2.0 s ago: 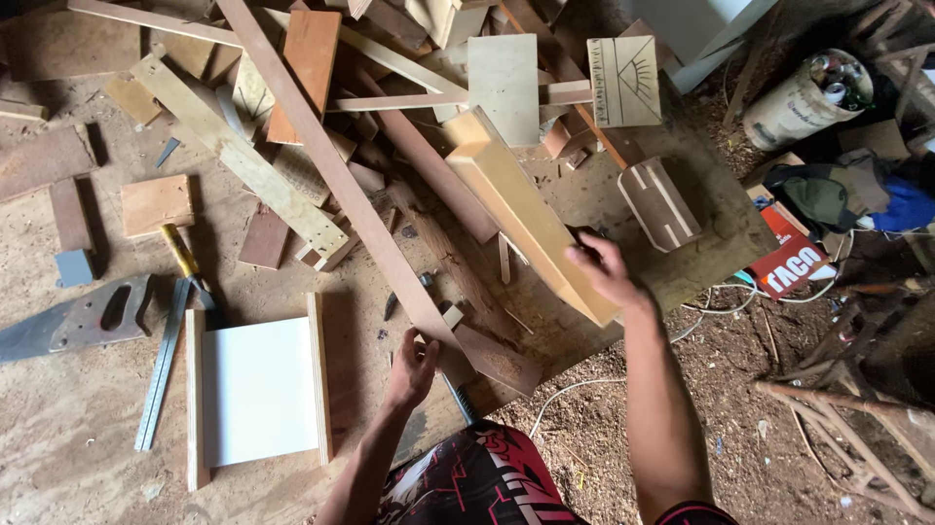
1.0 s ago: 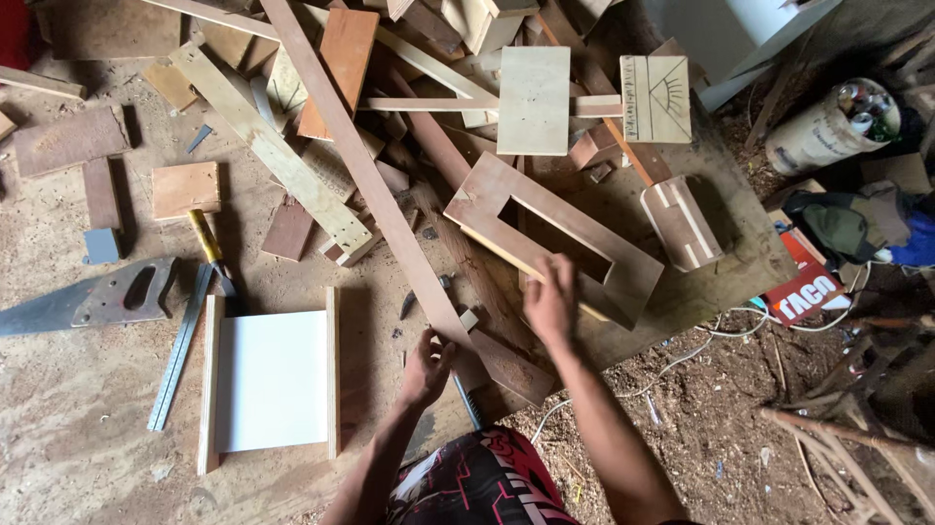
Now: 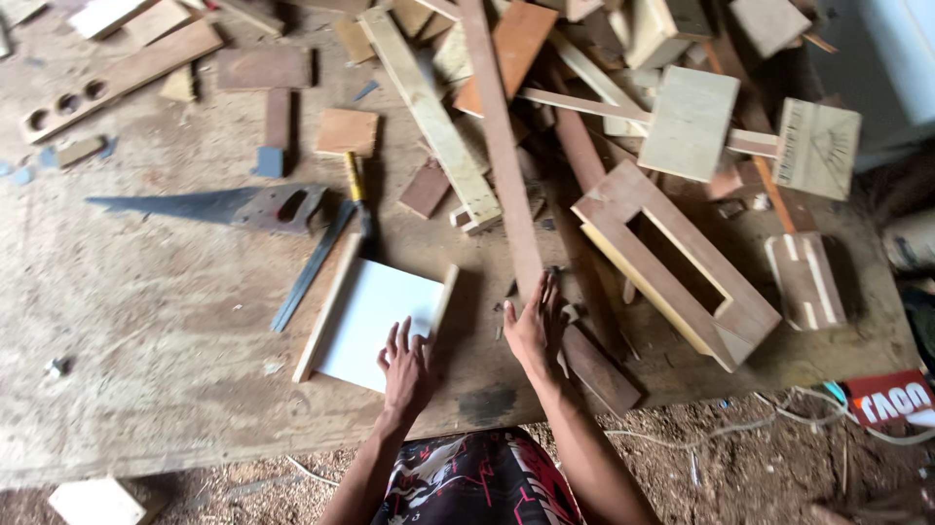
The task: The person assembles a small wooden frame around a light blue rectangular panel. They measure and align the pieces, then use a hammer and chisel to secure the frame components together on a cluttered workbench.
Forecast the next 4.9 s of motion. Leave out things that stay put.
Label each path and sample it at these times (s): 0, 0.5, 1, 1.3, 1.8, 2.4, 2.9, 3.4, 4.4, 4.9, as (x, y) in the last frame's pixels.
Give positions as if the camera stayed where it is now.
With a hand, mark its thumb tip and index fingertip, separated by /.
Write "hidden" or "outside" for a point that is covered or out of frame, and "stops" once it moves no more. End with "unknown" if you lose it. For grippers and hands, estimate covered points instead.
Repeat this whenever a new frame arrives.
long thin wooden strip: (501, 153) (506, 157) (487, 168) (447, 186) (322, 196) (246, 235) (181, 259) (176, 254) (206, 239) (179, 259)
light blue panel with wooden side rails: (375, 324) (334, 355) (325, 361) (315, 357) (293, 356) (274, 384) (236, 393) (227, 391) (236, 393) (222, 410)
left hand: (427, 350)/(421, 343) (359, 422)/(363, 403) (368, 413)/(352, 383) (359, 411)/(342, 383) (350, 394)/(323, 370) (330, 425)/(309, 400) (301, 422)/(279, 411) (294, 421)/(272, 410) (284, 439)/(276, 424) (282, 459)/(267, 445)
right hand: (507, 305)/(550, 271) (524, 298)/(563, 268) (500, 323)/(531, 292) (463, 353)/(486, 323) (419, 380)/(436, 341) (383, 376)/(398, 333) (340, 391)/(349, 350) (327, 393)/(338, 352) (360, 376)/(372, 369) (339, 381)/(351, 379)

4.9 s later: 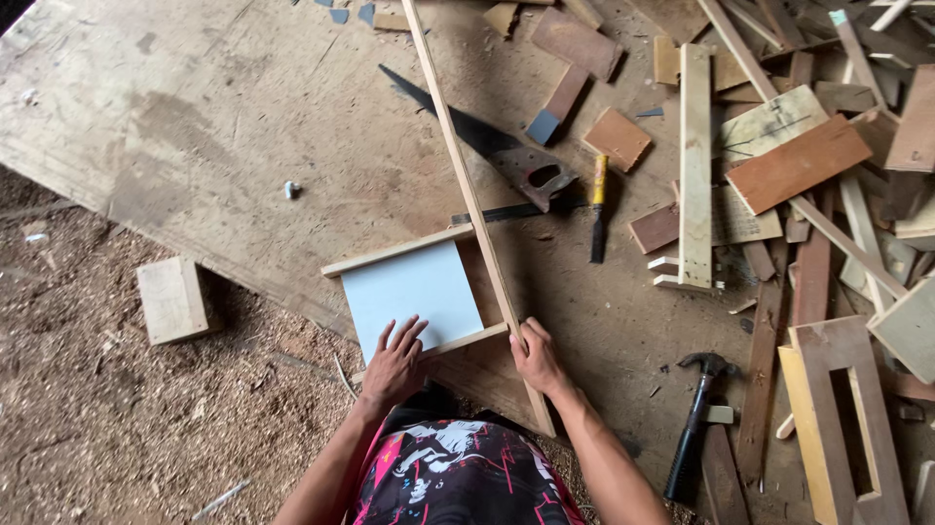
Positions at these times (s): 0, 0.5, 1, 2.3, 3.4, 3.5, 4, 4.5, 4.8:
long thin wooden strip: (456, 157) (378, 159) (369, 154) (387, 149) (281, 165) (283, 164) (287, 175) (238, 233) (225, 266)
light blue panel with wooden side rails: (413, 298) (375, 301) (371, 299) (413, 265) (450, 233) stops
left hand: (424, 366)/(416, 347) (409, 352)/(394, 339) (407, 349)/(397, 333) (453, 297)/(453, 280) (364, 262)/(362, 242) (367, 257)/(373, 240) (385, 256)/(366, 264) (352, 285)/(360, 306) (342, 308)/(350, 326)
right hand: (511, 335)/(520, 338) (480, 307)/(486, 305) (481, 320)/(490, 296) (525, 309)/(526, 303) (442, 360)/(445, 348) (444, 358)/(447, 346) (454, 361)/(455, 351) (456, 358)/(451, 351) (452, 369)/(449, 360)

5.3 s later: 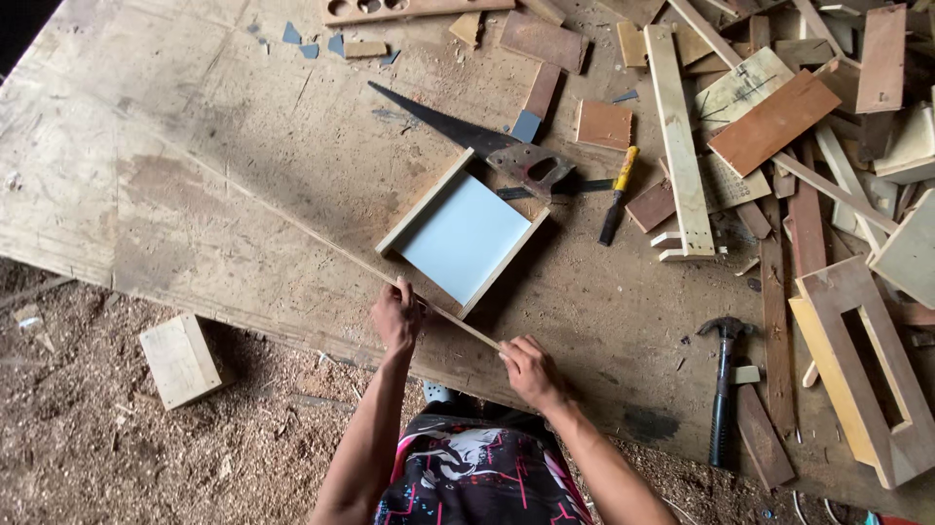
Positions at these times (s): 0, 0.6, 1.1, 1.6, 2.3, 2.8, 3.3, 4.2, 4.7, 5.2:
long thin wooden strip: (295, 223) (352, 225) (367, 238) (380, 270) (366, 272) stops
light blue panel with wooden side rails: (463, 235) (488, 219) (528, 222) (544, 228) (571, 246) (581, 292) (583, 313) (585, 320) stops
left hand: (402, 275)/(408, 295) (448, 271)/(437, 294) (460, 257)/(448, 274) (484, 257)/(473, 267) (488, 273)/(483, 270) (499, 302)/(503, 289) (495, 314)/(492, 300) (498, 322)/(494, 309) (497, 320)/(494, 305) (499, 320)/(487, 314)
right hand: (504, 350)/(503, 343) (565, 350)/(566, 342) (578, 346)/(580, 337) (588, 347)/(583, 336) (587, 311)/(584, 293) (595, 345)/(596, 336) (601, 348)/(608, 334) stops

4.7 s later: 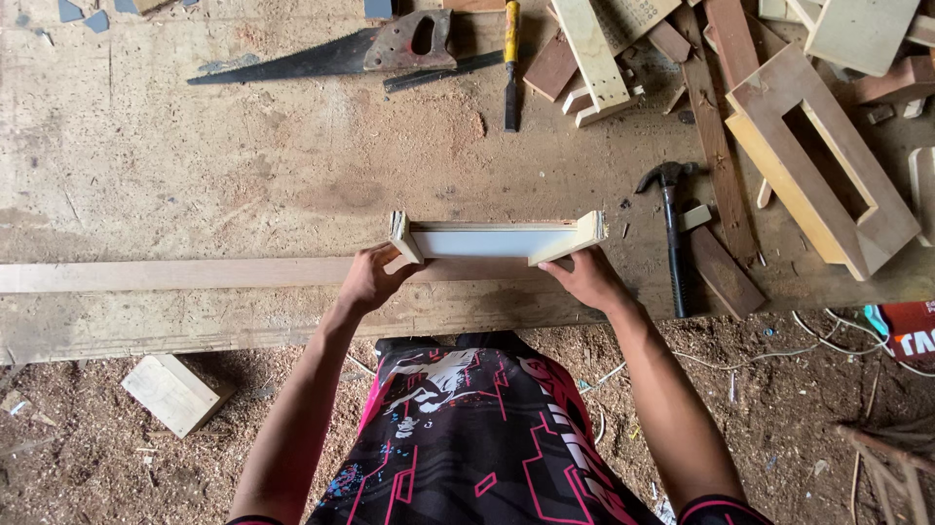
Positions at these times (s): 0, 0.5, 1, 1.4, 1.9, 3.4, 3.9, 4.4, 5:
light blue panel with wooden side rails: (494, 241) (497, 244) (580, 223) (589, 228) (583, 239) (570, 246) (572, 251) (572, 253) (577, 258)
left hand: (420, 270)/(416, 254) (424, 269)/(415, 266) (479, 254)/(477, 226) (493, 256)/(490, 226) (491, 258)/(487, 233) (482, 264)/(476, 242) (477, 273)/(476, 242) (476, 272)/(474, 253) (467, 268)/(472, 252)
right hand: (541, 266)/(543, 248) (543, 263)/(544, 239) (601, 256)/(601, 241) (612, 259)/(610, 244) (608, 259)/(607, 241) (601, 262)/(604, 243) (601, 265)/(604, 248) stops

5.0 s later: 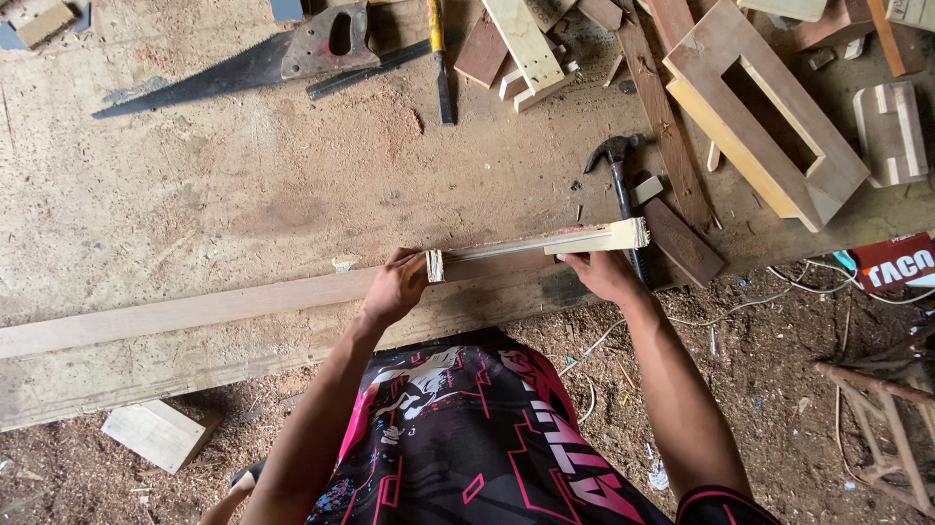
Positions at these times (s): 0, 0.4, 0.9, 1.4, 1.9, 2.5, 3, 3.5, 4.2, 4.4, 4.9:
light blue panel with wooden side rails: (533, 249) (527, 247) (514, 250) (517, 251) (527, 257) (532, 260) (539, 258) (519, 243) (521, 250) (522, 250) (514, 266)
left hand: (423, 273)/(427, 256) (423, 276)/(428, 260) (413, 276)/(421, 270) (415, 280)/(423, 269) (419, 284)/(423, 264) (389, 263)/(390, 204) (429, 289)/(439, 246) (428, 294)/(439, 242) (421, 305)/(439, 245) (419, 302)/(436, 242) (422, 297)/(438, 237)
right hand: (561, 254)/(558, 239) (557, 257)/(559, 234) (551, 253)/(549, 239) (551, 257)/(551, 242) (551, 260)/(547, 240) (547, 259)/(541, 241) (554, 256)/(552, 259) (770, 173)/(754, 165) (731, 234)/(732, 228) (711, 206)/(703, 220) (578, 227)/(581, 227)

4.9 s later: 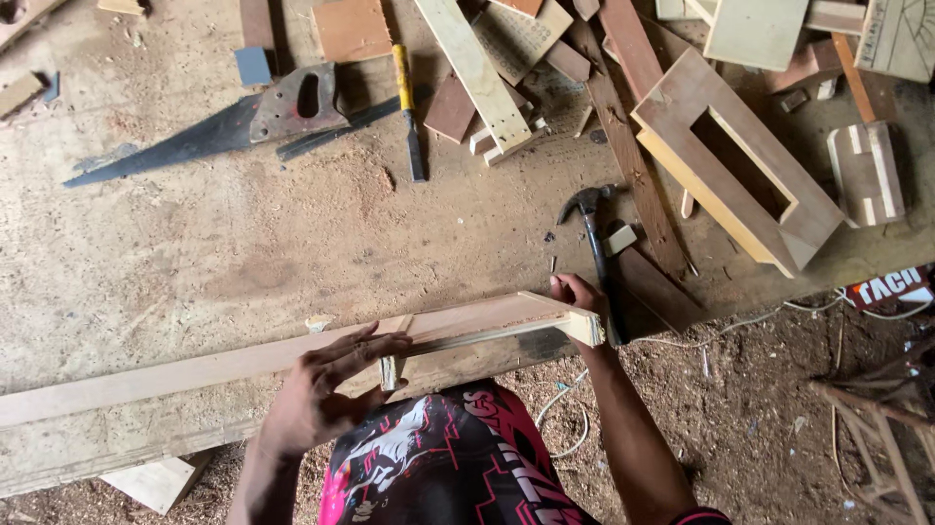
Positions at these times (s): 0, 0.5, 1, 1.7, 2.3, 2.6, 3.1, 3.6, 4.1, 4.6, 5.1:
light blue panel with wooden side rails: (486, 335) (499, 329) (473, 337) (659, 291) (652, 295) (502, 308) (478, 309) (480, 308) (473, 306) (468, 319) (453, 310)
left hand: (389, 392)/(402, 336) (397, 392)/(407, 342) (414, 385)/(404, 336) (585, 308)/(571, 285) (564, 318)/(553, 287) (418, 350)/(406, 313) (388, 343)/(390, 312) (394, 353)/(393, 314) (395, 352)/(390, 314) (420, 371)/(414, 338) (408, 350)/(413, 334)
right hand: (553, 278)/(556, 277) (560, 275)/(557, 278) (556, 314)/(558, 296) (736, 243)/(735, 238) (728, 241)/(733, 241) (678, 258)/(668, 265) (579, 302)/(564, 297) (573, 295)/(554, 285) (571, 295)/(550, 291) (549, 291)/(534, 292) (538, 292)/(540, 285)

